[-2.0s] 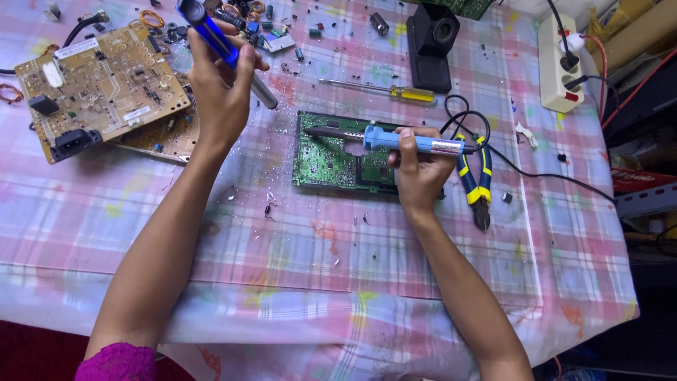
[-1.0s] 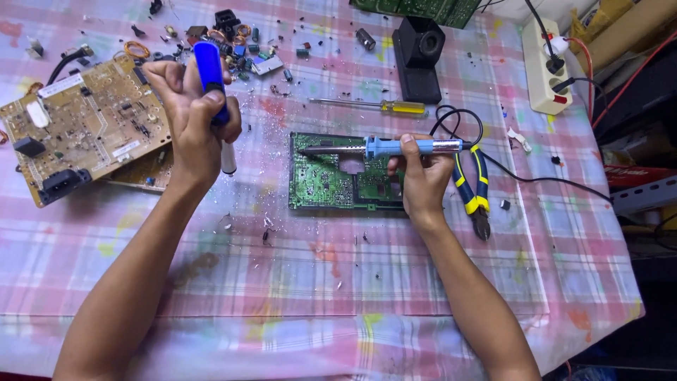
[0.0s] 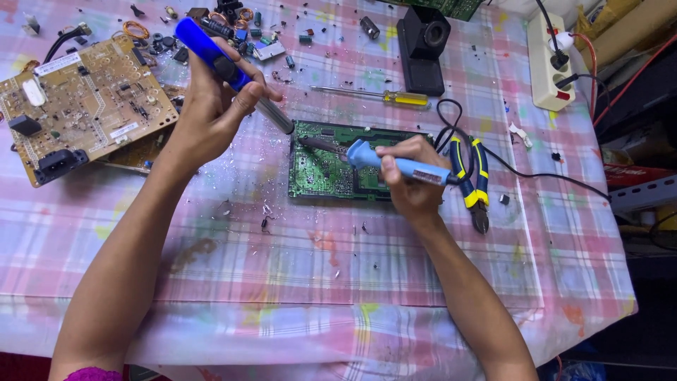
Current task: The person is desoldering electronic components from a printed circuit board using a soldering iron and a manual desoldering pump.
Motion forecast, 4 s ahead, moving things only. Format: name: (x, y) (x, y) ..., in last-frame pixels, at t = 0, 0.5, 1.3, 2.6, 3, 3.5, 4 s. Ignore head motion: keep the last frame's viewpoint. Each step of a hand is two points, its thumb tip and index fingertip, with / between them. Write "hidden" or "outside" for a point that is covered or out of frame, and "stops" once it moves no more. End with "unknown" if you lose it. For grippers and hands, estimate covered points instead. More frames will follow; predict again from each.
light blue soldering iron: (370, 158) (398, 134) (387, 144) stops
blue and silver desoldering pump: (237, 77) (249, 84) (234, 80) (223, 73) stops
left hand: (260, 82)/(239, 57) (273, 93)/(258, 71) (261, 86)/(241, 68) (249, 75)/(231, 59) (253, 74)/(228, 55) stops
right hand: (385, 156)/(382, 154) (426, 130)/(418, 132) (415, 134)/(408, 140) stops

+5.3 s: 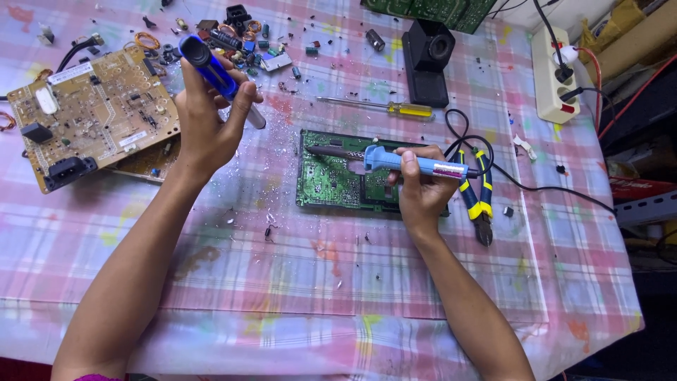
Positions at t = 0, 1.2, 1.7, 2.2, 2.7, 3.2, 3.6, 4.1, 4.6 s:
light blue soldering iron: (383, 159) (384, 162) (388, 162) (397, 154) (408, 151) (386, 158) (386, 158) (411, 149) (400, 155)
blue and silver desoldering pump: (224, 84) (219, 81) (221, 82) (214, 78) (197, 95) (212, 78) (239, 89) (255, 99) (265, 108)
left hand: (252, 80)/(228, 66) (247, 78)/(222, 63) (249, 77)/(224, 63) (232, 70)/(216, 56) (133, 53)/(190, 103) (227, 79)/(204, 42) (257, 91)/(240, 67) (275, 102)/(260, 84) (285, 109)/(275, 97)
right hand: (406, 153)/(401, 158) (408, 154)/(401, 159) (414, 152)/(407, 159) (425, 149)/(420, 155) (436, 145)/(429, 148) (410, 150)/(404, 153) (412, 148)/(406, 154) (443, 142)/(436, 150) (428, 146)/(422, 154)

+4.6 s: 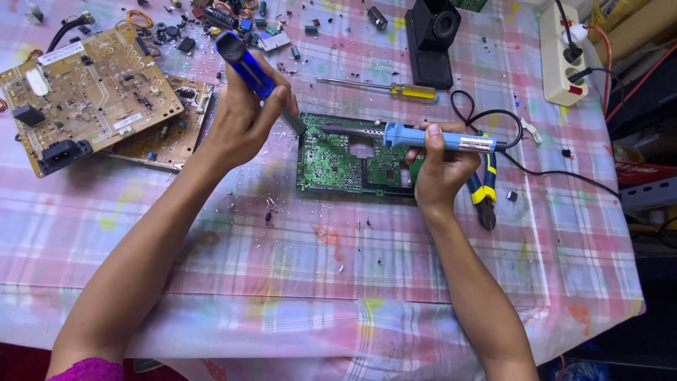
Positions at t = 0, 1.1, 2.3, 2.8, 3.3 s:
light blue soldering iron: (403, 135) (389, 138) (341, 64) (337, 64) (333, 59)
blue and silver desoldering pump: (263, 85) (231, 66) (219, 59) stops
left hand: (284, 86)/(274, 73) (254, 64)/(236, 47) (241, 54)/(221, 37) stops
right hand: (432, 126)/(425, 134) (416, 130)/(411, 135) (331, 49)/(336, 59) (327, 50)/(328, 58) (323, 50)/(331, 55)

